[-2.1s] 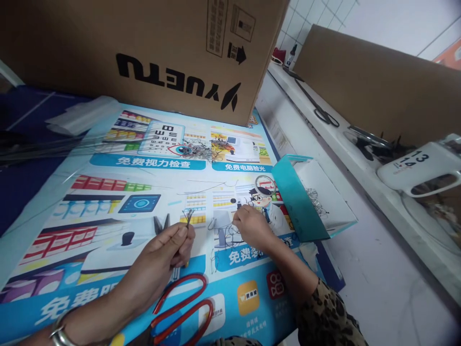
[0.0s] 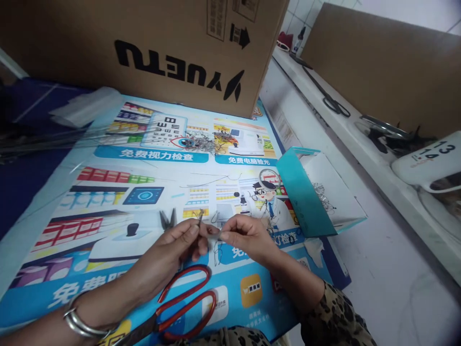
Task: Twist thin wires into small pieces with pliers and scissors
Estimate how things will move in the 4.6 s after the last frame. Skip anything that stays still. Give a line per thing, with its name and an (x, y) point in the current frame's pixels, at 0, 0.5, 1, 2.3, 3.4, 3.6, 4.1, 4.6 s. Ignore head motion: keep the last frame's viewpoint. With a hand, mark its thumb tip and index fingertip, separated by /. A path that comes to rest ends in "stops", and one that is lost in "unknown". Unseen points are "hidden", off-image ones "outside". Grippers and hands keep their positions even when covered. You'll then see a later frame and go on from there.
bundle of thin wires: (200, 219) (206, 225) (208, 229) (214, 243) (207, 234) (200, 224) (213, 240) (198, 235)
left hand: (200, 226)/(210, 234) (203, 231)/(209, 246) (204, 234)/(199, 257) (208, 247)/(209, 264) (205, 240)/(208, 257) (200, 232)/(208, 243) (209, 244)/(208, 265) (201, 239)/(200, 250)
right hand: (222, 236)/(225, 237) (215, 243)/(221, 246) (227, 234)/(229, 238) (220, 236)/(224, 234) (227, 233)/(230, 233) (230, 229)/(233, 229) (222, 244)/(226, 243) (232, 249)/(229, 234)

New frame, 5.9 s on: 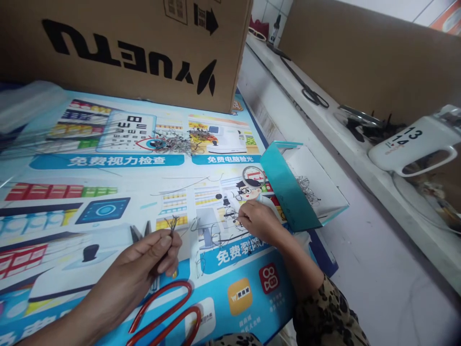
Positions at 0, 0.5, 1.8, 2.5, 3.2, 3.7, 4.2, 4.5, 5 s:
left hand: (173, 237)/(180, 242) (172, 236)/(181, 238) (176, 235)/(183, 238) (171, 237)/(178, 238) (172, 235)/(180, 238) (172, 237)/(176, 248) (170, 236)/(179, 242) (169, 237)/(179, 240) (165, 236)/(172, 249)
right hand: (240, 218)/(243, 218) (239, 219)/(239, 212) (248, 263)/(240, 264) (237, 222)/(228, 215) (218, 227)/(218, 209) (238, 209)/(232, 203) (245, 210)/(236, 205) (246, 214)/(242, 210) (187, 233)/(185, 230)

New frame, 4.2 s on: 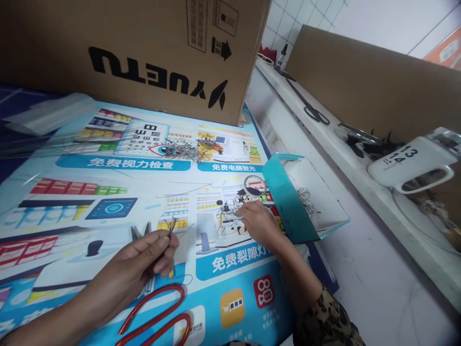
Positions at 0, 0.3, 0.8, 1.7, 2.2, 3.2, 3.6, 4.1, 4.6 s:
bundle of thin wires: (171, 229) (172, 227) (166, 229) (166, 233) (166, 240) (172, 255) (178, 241) (167, 231) (169, 240)
left hand: (170, 237)/(178, 243) (169, 237)/(178, 242) (166, 235)/(171, 249) (166, 238)/(166, 258) (171, 242)/(168, 261) (170, 258)/(171, 276) (152, 227)/(172, 220) (150, 224)/(164, 221) (165, 240)/(184, 235)
right hand: (243, 217)/(235, 212) (244, 221)/(241, 217) (187, 234)/(184, 232) (174, 228)/(173, 235) (165, 238)/(165, 241) (170, 240)/(174, 247) (185, 221)/(186, 230) (177, 230)/(177, 232) (171, 234)/(178, 240)

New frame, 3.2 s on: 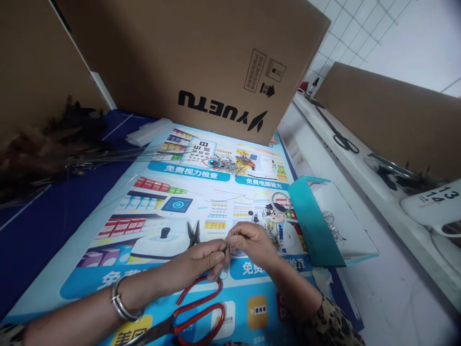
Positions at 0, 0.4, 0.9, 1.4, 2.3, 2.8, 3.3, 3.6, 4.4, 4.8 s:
bundle of thin wires: (228, 250) (229, 240) (219, 231) (223, 239) (220, 240) (222, 233) (222, 235) (221, 234) (220, 238) (224, 241)
left hand: (227, 252)/(226, 266) (213, 226)/(222, 223) (211, 223)/(216, 223) (221, 238)/(230, 237) (222, 243)/(223, 253) (220, 241)/(229, 240) (218, 239)/(220, 247) (221, 237)/(227, 239) (223, 241)/(222, 248) (225, 246)/(226, 258)
right hand: (228, 238)/(227, 245) (236, 226)/(234, 233) (227, 232)/(225, 233) (227, 234)/(230, 240) (222, 239)/(221, 242) (225, 233)/(225, 234) (225, 230)/(226, 235) (222, 236)/(221, 239) (224, 232)/(226, 238) (226, 235)/(225, 238)

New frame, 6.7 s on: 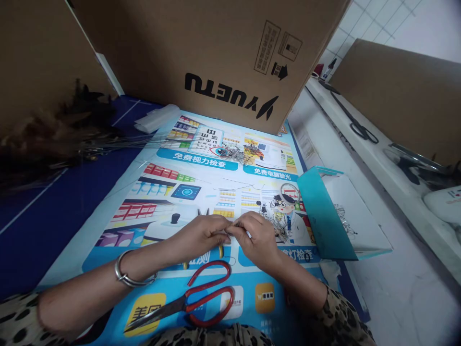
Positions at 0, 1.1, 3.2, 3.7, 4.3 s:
bundle of thin wires: (230, 228) (233, 232) (234, 226) (230, 236) (213, 185)
left hand: (229, 238)/(231, 240) (231, 255)/(234, 251) unknown
right hand: (231, 228)/(233, 233) (234, 235)/(234, 236) (236, 219)/(242, 227) (233, 223)/(240, 232) (225, 240)/(223, 242)

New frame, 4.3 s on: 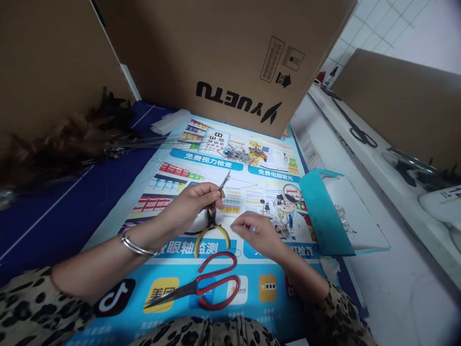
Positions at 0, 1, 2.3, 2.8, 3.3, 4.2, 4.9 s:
bundle of thin wires: (224, 182) (223, 183) (345, 221) (371, 216) (383, 226) (383, 222) (385, 227)
red-handled scissors: (201, 284) (215, 274) (352, 248) (374, 249) (385, 250) (378, 244) (377, 246)
left hand: (223, 195)/(223, 200) (223, 194)/(224, 198) (346, 218)/(337, 222) (366, 218)/(358, 220) (379, 227)/(371, 229) (377, 226)/(372, 227) (383, 229)/(377, 232)
right hand: (234, 231)/(231, 233) (226, 283)/(216, 263) (347, 243)/(339, 232) (368, 243)/(367, 247) (393, 234)/(366, 239) (369, 240)/(366, 241) (367, 240)/(367, 241)

